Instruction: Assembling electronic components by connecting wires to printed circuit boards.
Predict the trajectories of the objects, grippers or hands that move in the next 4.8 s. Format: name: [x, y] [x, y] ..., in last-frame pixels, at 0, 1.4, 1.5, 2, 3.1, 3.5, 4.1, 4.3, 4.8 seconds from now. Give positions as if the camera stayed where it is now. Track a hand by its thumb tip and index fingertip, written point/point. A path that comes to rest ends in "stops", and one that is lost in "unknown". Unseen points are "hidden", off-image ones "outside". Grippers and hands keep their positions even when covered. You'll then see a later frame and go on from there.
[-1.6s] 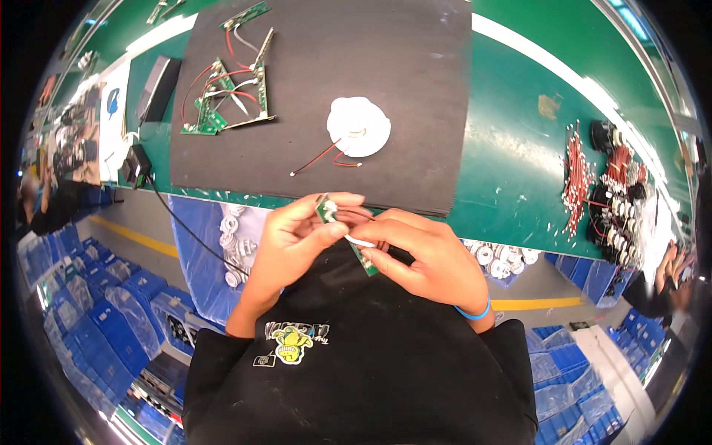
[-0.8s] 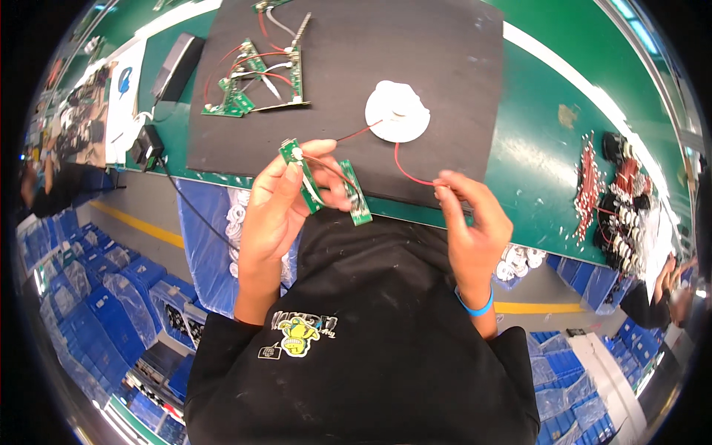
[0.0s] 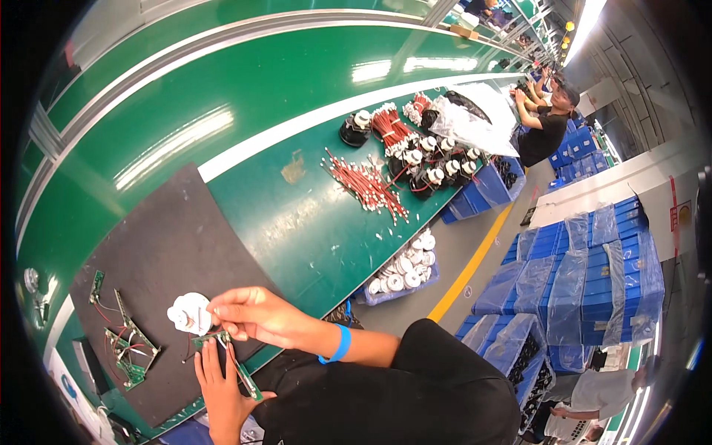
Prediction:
wired pair of green circuit boards: [237, 363] [199, 355] [205, 341] [215, 356] [214, 350] [214, 351] [218, 382] [208, 393] [205, 375]
left hand: [276, 396]/[227, 347] [193, 371]/[191, 342] [199, 347]/[204, 320] [209, 356]/[206, 331] [211, 354]/[209, 329] [218, 356]/[210, 331] [186, 374]/[179, 348] [171, 372]/[178, 342] [170, 361]/[178, 331]
right hand: [221, 308]/[208, 307] [213, 338]/[206, 332] [220, 325]/[210, 319] [226, 338]/[217, 336] [234, 346]/[219, 335] [233, 344]/[221, 336] [234, 340]/[223, 334] [206, 368]/[185, 356] [234, 357]/[225, 355]

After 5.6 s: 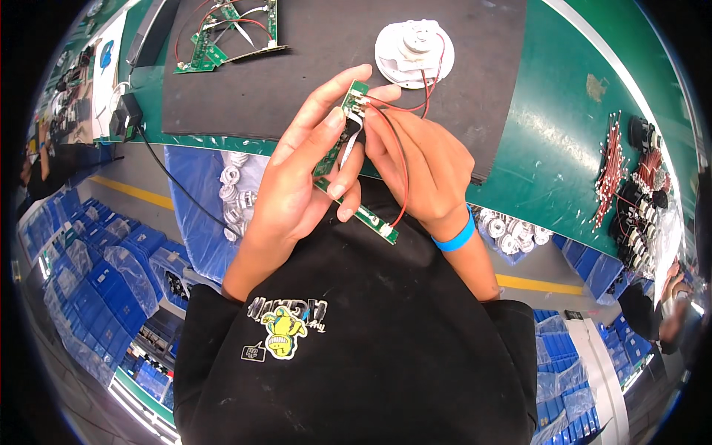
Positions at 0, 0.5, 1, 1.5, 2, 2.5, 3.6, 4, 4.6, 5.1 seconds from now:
white round motor module with wires: [414, 53] [416, 49] [413, 48] [416, 40] outside outside hidden hidden hidden hidden
wired pair of green circuit boards: [352, 156] [355, 153] [361, 154] [379, 146] hidden outside hidden hidden hidden hidden
white round motor module with wires: hidden hidden hidden hidden hidden hidden [170, 222] [433, 74] [443, 59] [443, 59]
wired pair of green circuit boards: hidden hidden hidden hidden hidden hidden [355, 99] [507, 141] [509, 188] [500, 190]
left hand: [333, 108]/[361, 71] [338, 112]/[361, 74] [346, 119]/[366, 83] [360, 108]/[379, 74] [222, 216]/[227, 215] [243, 208]/[239, 213] [177, 244]/[166, 194] [448, 113]/[423, 35] [460, 201]/[473, 118] [447, 190]/[481, 150]
right hand: [378, 128]/[380, 111] [374, 123]/[382, 112] [376, 125]/[382, 113] [380, 111]/[387, 102] unknown

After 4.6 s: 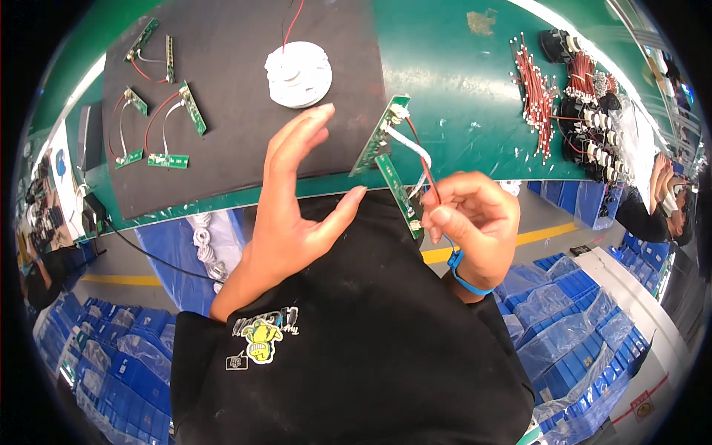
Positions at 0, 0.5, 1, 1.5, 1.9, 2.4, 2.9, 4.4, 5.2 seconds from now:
wired pair of green circuit boards: [394, 161] [387, 168] [316, 192] [268, 181] [270, 149] [284, 136] [292, 135] [273, 156] [288, 140]
left hand: [357, 193]/[325, 118] [343, 188]/[346, 140] [288, 165]/[317, 144] [209, 190]/[232, 144] [215, 123]/[266, 98] [238, 115]/[268, 90] [247, 116]/[284, 97] [223, 114]/[273, 93] [244, 112]/[270, 74]
right hand: [431, 215]/[430, 199] [398, 213]/[398, 208] [353, 237]/[345, 220] outside [281, 79]/[273, 74] [287, 103]/[284, 86] [292, 106]/[290, 93] [408, 101]/[414, 80] [298, 124]/[292, 107]

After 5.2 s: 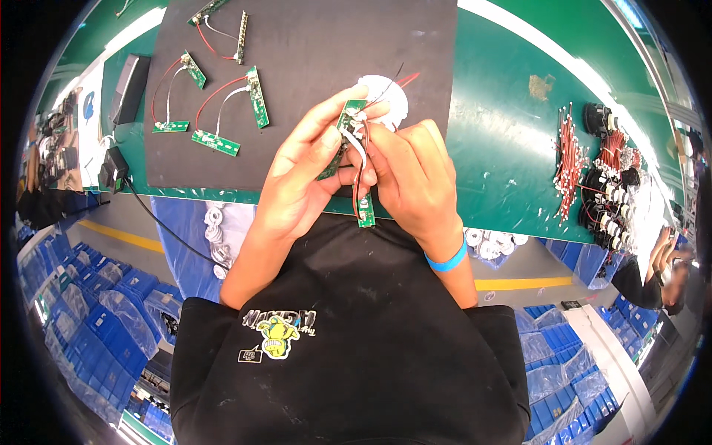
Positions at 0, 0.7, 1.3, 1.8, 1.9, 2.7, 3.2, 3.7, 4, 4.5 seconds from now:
white round motor module with wires: [379, 102] [372, 96] [336, 65] outside outside hidden hidden hidden hidden hidden
wired pair of green circuit boards: [354, 159] [358, 166] [346, 124] outside outside hidden hidden hidden hidden hidden
white round motor module with wires: hidden hidden hidden hidden hidden [246, 211] [181, 220] [391, 100] stops
wired pair of green circuit boards: [235, 113] [235, 113] [235, 113] [235, 113] [235, 113] [241, 132] [387, 121] [445, 191] [387, 203] [294, 238]
left hand: [331, 126]/[355, 91] [343, 139]/[362, 101] [306, 100]/[317, 53] [237, 245]/[232, 242] [248, 230]/[237, 225] [250, 200]/[249, 198] [188, 236]/[173, 196] [369, 159]/[341, 86] [364, 250]/[360, 206] [256, 238]/[293, 194]
right hand: [370, 149]/[373, 134] [381, 137]/[381, 130] [375, 71]/[371, 62] outside outside [254, 108]/[241, 93] [397, 158]/[394, 135] [444, 207]/[466, 202] [417, 230]/[408, 198] [419, 139]/[437, 118]

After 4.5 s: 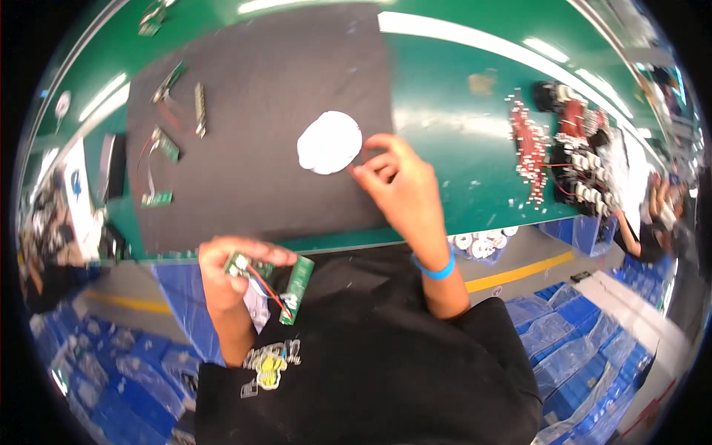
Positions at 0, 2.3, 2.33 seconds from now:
white round motor module with wires: [329, 142] [314, 148] [316, 147]
wired pair of green circuit boards: [270, 284] [308, 245] [310, 246]
left hand: [237, 290]/[261, 248] [296, 216]/[314, 195] [296, 218]/[315, 197]
right hand: [361, 168]/[373, 143] [323, 207]/[323, 200] [324, 208]/[324, 200]

